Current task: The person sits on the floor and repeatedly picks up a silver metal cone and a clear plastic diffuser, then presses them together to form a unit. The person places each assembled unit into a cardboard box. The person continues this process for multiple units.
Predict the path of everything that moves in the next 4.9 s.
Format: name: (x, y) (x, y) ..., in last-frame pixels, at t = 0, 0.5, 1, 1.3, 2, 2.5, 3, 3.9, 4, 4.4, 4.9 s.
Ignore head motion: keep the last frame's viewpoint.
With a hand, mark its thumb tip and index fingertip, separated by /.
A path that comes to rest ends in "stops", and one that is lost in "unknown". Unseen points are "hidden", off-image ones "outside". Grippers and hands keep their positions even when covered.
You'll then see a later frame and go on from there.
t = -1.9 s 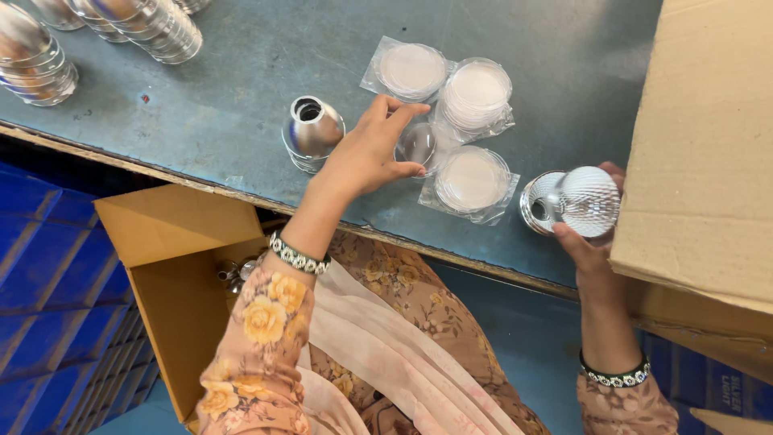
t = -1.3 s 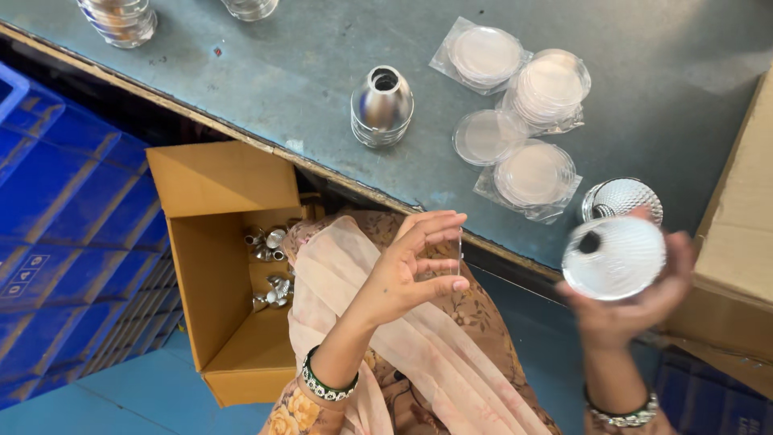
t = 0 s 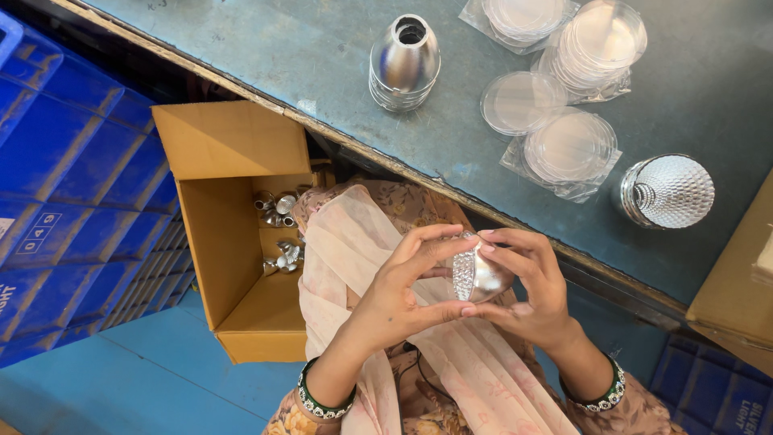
silver faceted reflector cone: (481, 272) (458, 263) (470, 278) (471, 275) (448, 272) (285, 244) hidden hidden hidden hidden hidden
silver faceted reflector cone: (670, 191) (670, 191) (670, 191) (670, 191) (670, 191) (670, 191) (670, 191) (670, 191) (670, 191) (682, 181) (692, 186)
clear plastic diffuser disc: (463, 273) (454, 263) (470, 282) (471, 280) (449, 282) (286, 243) hidden hidden hidden hidden hidden
clear plastic diffuser disc: (522, 103) (522, 103) (522, 103) (522, 103) (522, 103) (522, 103) (522, 103) (522, 103) (522, 103) (524, 94) (547, 79)
left hand: (469, 312)/(472, 242) (467, 302)/(473, 254) (474, 313)/(445, 242) (467, 299)/(447, 255) (445, 280)/(441, 254) (279, 250)/(268, 247) (300, 280)/(276, 282) (519, 150)/(537, 74) (524, 144)/(554, 52) (518, 134)/(550, 58) (572, 120)/(571, 31)
right hand: (460, 312)/(487, 247) (472, 332)/(471, 236) (461, 280)/(463, 250) (470, 280)/(469, 251) (465, 282)/(470, 256) (426, 294)/(424, 254) (413, 286)/(408, 264) (673, 232)/(751, 205) (660, 223)/(772, 186) (639, 200)/(730, 156) (649, 199)/(733, 164)

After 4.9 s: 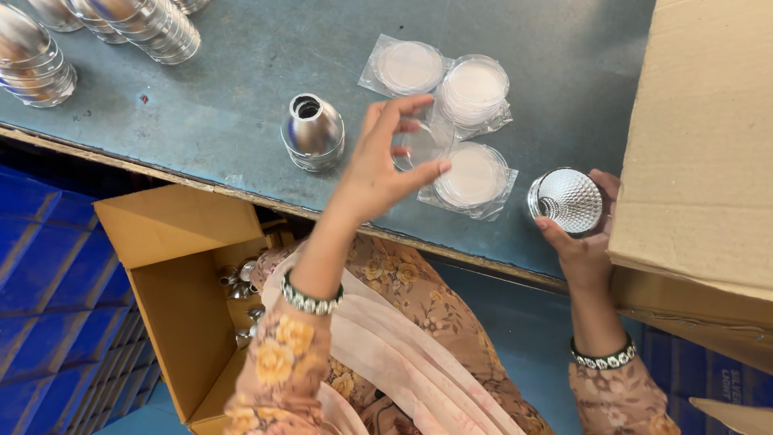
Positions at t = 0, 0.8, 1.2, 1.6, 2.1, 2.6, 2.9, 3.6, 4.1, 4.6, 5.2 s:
silver faceted reflector cone: (568, 202) (517, 264) (448, 280) (424, 290) (413, 296) (415, 297) (414, 296) (407, 304) (411, 313) (410, 310) (393, 304)
clear plastic diffuser disc: (423, 138) (400, 264) (390, 284) (369, 292) (392, 302) (392, 303) (391, 302) (402, 308) (408, 326) (408, 324) (392, 320)
left hand: (443, 170)/(425, 103) (376, 285)/(398, 226) (389, 322)/(381, 257) (368, 329)/(356, 259) (393, 338)/(383, 273) (394, 339)/(385, 275) (392, 338)/(385, 274) (411, 342)/(396, 296) (402, 339)/(384, 293) (400, 339)/(381, 294) (385, 330)/(376, 303)
right hand: (538, 218)/(595, 178) (493, 317)/(547, 235) (467, 317)/(443, 242) (427, 320)/(415, 254) (403, 342)/(399, 270) (402, 352)/(403, 266) (400, 352)/(404, 267) (399, 311)/(407, 281) (395, 335)/(398, 312) (401, 333)/(403, 312) (407, 322)/(404, 294)

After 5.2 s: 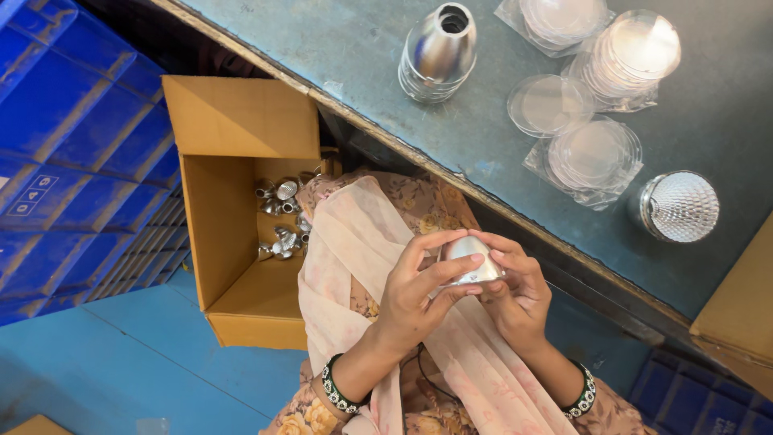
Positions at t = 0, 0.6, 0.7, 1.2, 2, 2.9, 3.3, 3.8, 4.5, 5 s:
silver faceted reflector cone: (470, 262) (291, 280) (292, 305) hidden hidden hidden hidden hidden hidden hidden
silver faceted reflector cone: (680, 207) (680, 207) (680, 207) (680, 207) (680, 207) (685, 202) (683, 200) (692, 196) (701, 197) (658, 278)
clear plastic diffuser disc: (472, 278) (298, 280) (295, 303) hidden hidden hidden hidden hidden hidden hidden
clear plastic diffuser disc: (550, 106) (550, 106) (550, 106) (550, 106) (550, 106) (566, 103) (572, 106) (624, 146) (623, 138) (514, 230)
left hand: (476, 285)/(480, 255) (290, 272)/(265, 277) (289, 297)/(265, 301) (286, 281)/(270, 274) (550, 160)/(576, 83) (553, 141)/(605, 69) (552, 140)/(602, 73) (596, 171)/(666, 109) (623, 196)/(677, 93) (532, 272)/(527, 187)
right hand: (493, 284)/(496, 255) (427, 294)/(422, 262) (422, 292)/(417, 263) (422, 293)/(414, 275) (645, 216)/(749, 172) (650, 216)/(725, 179) (648, 214)/(724, 177) (653, 211)/(732, 173) (668, 212)/(745, 176) (601, 291)/(722, 248)

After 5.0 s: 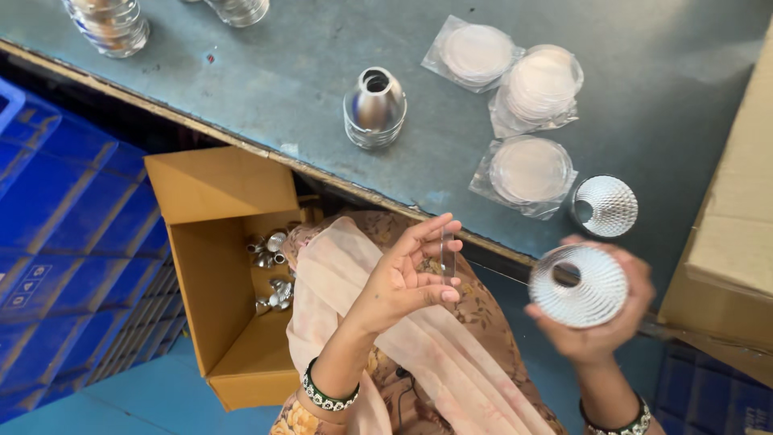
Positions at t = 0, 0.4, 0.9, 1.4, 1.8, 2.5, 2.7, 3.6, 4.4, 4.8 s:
silver faceted reflector cone: (580, 285) (466, 289) (454, 303) (449, 305) (445, 307) (433, 289) (430, 290) (433, 297) (429, 312) (423, 316)
clear plastic diffuser disc: (446, 256) (441, 295) (443, 299) (438, 300) (437, 301) (438, 292) (438, 300) (444, 308) (441, 317) (432, 319)
left hand: (454, 295)/(447, 217) (442, 337)/(438, 260) (437, 341)/(436, 262) (431, 342)/(432, 263) (430, 345)/(431, 266) (435, 316)/(455, 296) (432, 330)/(405, 266) (435, 325)/(427, 284) (422, 311)/(417, 284) (416, 308)/(413, 284)
right hand: (529, 303)/(620, 252) (449, 326)/(481, 270) (450, 318)/(456, 299) (447, 318)/(448, 307) (444, 320)/(444, 308) (428, 302)/(435, 258) (432, 306)/(440, 265) (452, 317)/(449, 286) (435, 316)/(435, 292) (431, 313)/(431, 289)

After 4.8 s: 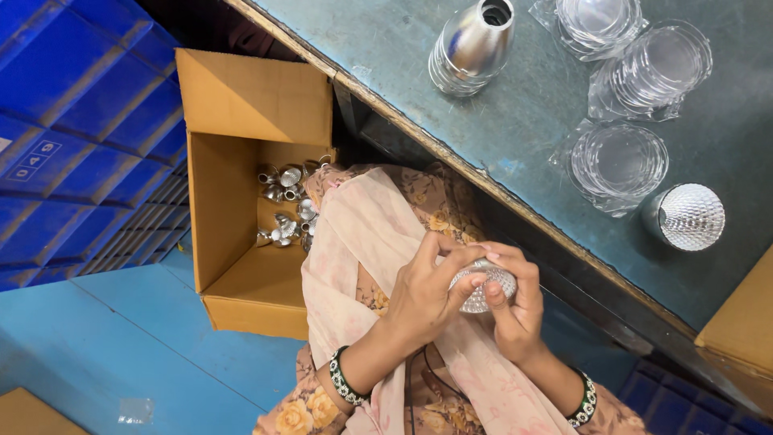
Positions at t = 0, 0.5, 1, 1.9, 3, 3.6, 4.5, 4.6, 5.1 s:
silver faceted reflector cone: (483, 285) (470, 289) (476, 296) (487, 277) (268, 251) hidden hidden hidden hidden
clear plastic diffuser disc: (482, 290) (470, 294) (476, 302) (489, 289) (272, 251) hidden hidden hidden hidden
left hand: (483, 276)/(480, 251) (473, 273)/(471, 258) (479, 281)/(476, 268) (484, 298)/(473, 247) (269, 249)/(261, 249) (293, 260)/(273, 267) (522, 69)/outside (537, 67)/outside (641, 177)/(713, 96)
right hand: (490, 284)/(492, 260) (485, 287)/(486, 262) (491, 289)/(491, 268) (477, 283)/(489, 267) (463, 262)/(467, 235) (451, 268)/(450, 246) (627, 258)/(626, 250) (653, 254)/(671, 245) (656, 203)/(760, 179)

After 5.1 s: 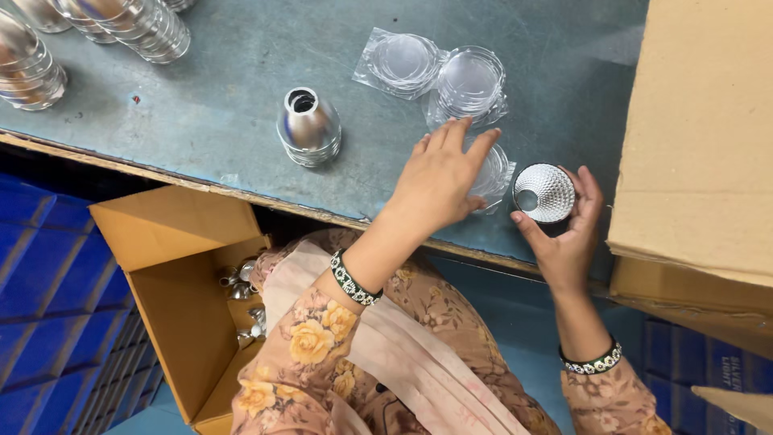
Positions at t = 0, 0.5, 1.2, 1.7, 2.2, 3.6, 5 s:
silver faceted reflector cone: (543, 193) (546, 197) (472, 269) (415, 304) (404, 315) (395, 318) (393, 331)
clear plastic diffuser disc: (486, 173) (472, 164) (400, 270) (398, 301) (399, 303) (396, 316) (410, 335)
left hand: (482, 202)/(494, 128) (473, 196)/(479, 131) (369, 291)/(380, 240) (374, 350)/(361, 280) (368, 351)/(367, 282) (382, 360)/(360, 297) (389, 353)/(373, 320)
right hand: (512, 215)/(580, 170) (515, 219)/(584, 174) (453, 324)/(488, 240) (393, 358)/(399, 288) (383, 354)/(380, 321) (384, 349)/(370, 318) (399, 345)/(397, 307)

